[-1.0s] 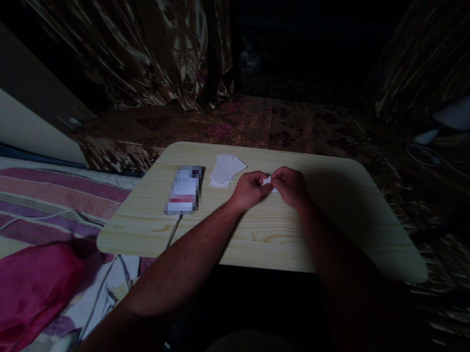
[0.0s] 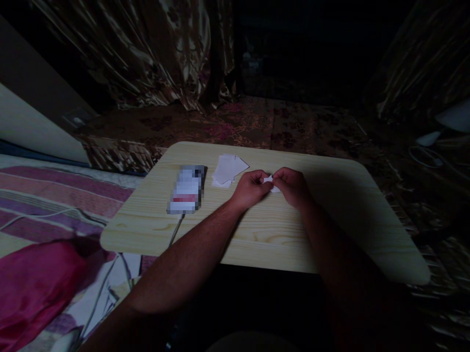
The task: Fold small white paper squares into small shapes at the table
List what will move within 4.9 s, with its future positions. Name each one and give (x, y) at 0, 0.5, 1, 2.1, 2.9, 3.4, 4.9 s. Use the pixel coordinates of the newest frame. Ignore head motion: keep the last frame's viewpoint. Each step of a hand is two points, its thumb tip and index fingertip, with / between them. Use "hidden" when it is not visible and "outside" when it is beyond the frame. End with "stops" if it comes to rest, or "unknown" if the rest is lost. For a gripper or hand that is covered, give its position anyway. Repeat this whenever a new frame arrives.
left hand: (273, 185)/(270, 185) (270, 179)/(266, 180) (269, 176)/(266, 178) (270, 174)/(267, 175) (270, 174)/(265, 176) (271, 177)/(267, 179) (273, 179)/(270, 180)

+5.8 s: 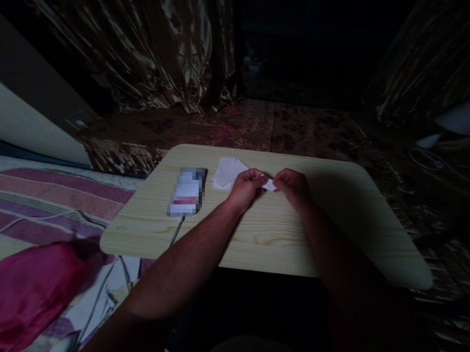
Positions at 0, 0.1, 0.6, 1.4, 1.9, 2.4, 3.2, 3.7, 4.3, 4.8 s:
right hand: (275, 182)/(275, 182) (274, 182)/(274, 183) (275, 178)/(276, 180) (274, 180)/(275, 172) (274, 183)/(274, 179) (274, 184)/(273, 181) (276, 182)/(273, 181) (275, 179)/(274, 175) (274, 181)/(274, 182) (274, 181)/(274, 182)

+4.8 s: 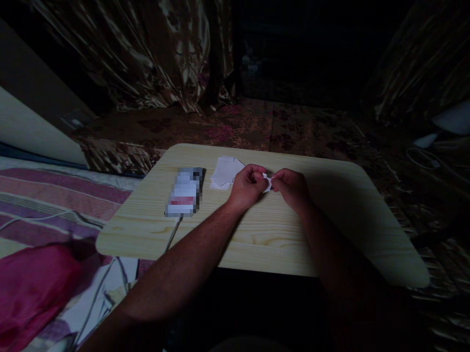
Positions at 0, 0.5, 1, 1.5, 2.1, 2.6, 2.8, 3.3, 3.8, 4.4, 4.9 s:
left hand: (269, 181)/(264, 172) (272, 181)/(266, 182) (269, 180)/(265, 181) (270, 181)/(266, 182) (271, 182)/(266, 183) (271, 182)/(267, 183) stops

